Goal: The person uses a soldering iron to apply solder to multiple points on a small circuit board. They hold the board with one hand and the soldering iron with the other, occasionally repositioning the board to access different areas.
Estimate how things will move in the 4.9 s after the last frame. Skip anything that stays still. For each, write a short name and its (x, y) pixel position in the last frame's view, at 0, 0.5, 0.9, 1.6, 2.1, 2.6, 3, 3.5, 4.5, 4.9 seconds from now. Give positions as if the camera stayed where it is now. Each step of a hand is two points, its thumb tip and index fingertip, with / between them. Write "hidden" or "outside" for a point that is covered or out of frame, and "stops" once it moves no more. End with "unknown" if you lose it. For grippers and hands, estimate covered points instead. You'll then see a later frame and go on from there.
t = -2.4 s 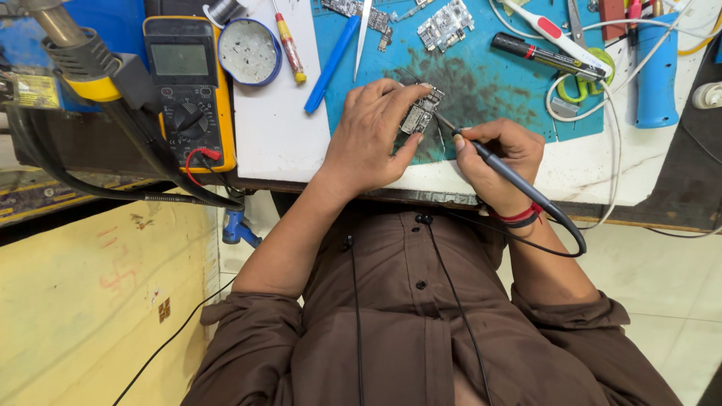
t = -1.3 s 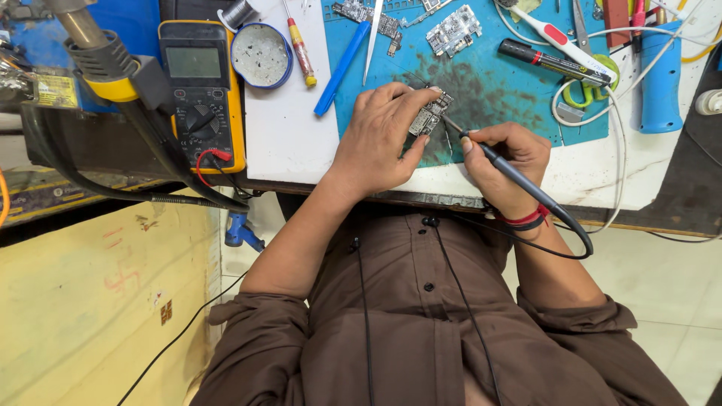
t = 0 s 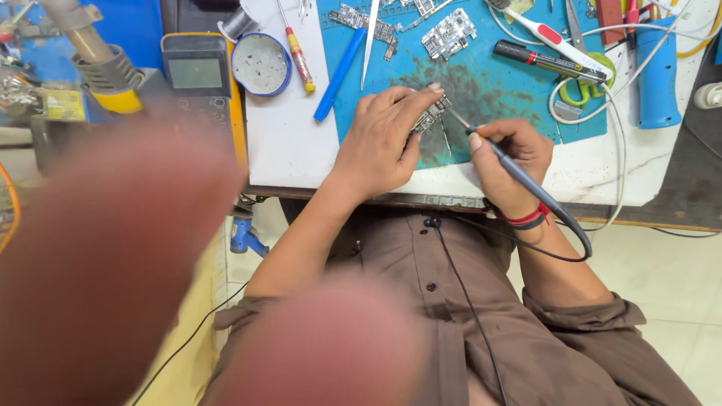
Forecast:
grey soldering iron: (507, 162) (495, 159) stops
right hand: (476, 136)/(481, 130) (461, 133)/(470, 132) (460, 134)/(468, 132) (458, 135)/(465, 131) (458, 136)/(464, 132) (456, 135)/(464, 129) (457, 134)/(464, 129) stops

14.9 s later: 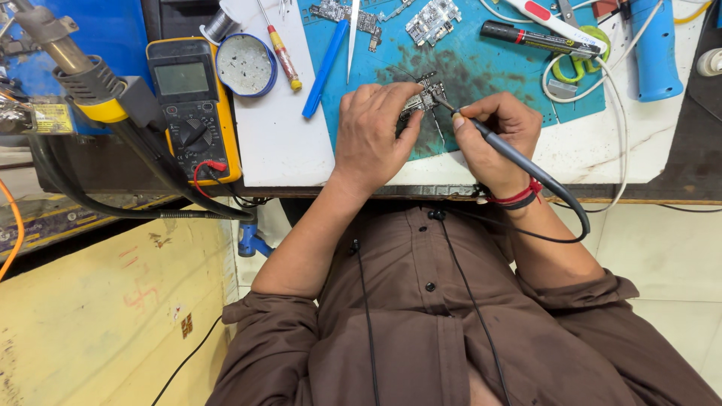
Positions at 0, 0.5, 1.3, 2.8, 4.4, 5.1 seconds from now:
grey soldering iron: (495, 141) (492, 138) (492, 139) (542, 17) (499, 139) (496, 140)
right hand: (461, 116)/(467, 115) (459, 116)/(465, 113) (458, 115)/(465, 111) outside (461, 114)/(469, 112) (456, 114)/(465, 114)

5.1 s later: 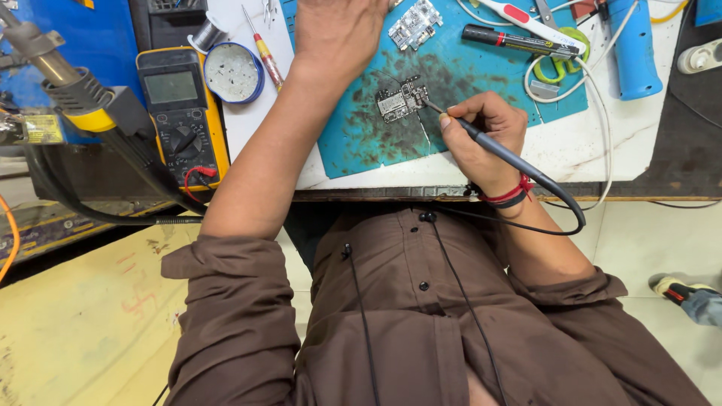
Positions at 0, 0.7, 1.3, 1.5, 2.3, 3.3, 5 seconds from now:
grey soldering iron: (485, 141) (483, 142) (488, 143) (489, 144) (484, 142) (487, 140) (504, 6)
small dark circuit board with metal shield: (402, 101) (402, 101) (408, 98) (409, 99) (402, 100) (408, 100) (418, 102)
right hand: (445, 116)/(454, 116) (446, 117)/(453, 117) (449, 119)/(457, 117) (450, 120)/(458, 118) (447, 118)/(454, 117) (449, 117)/(457, 115) outside

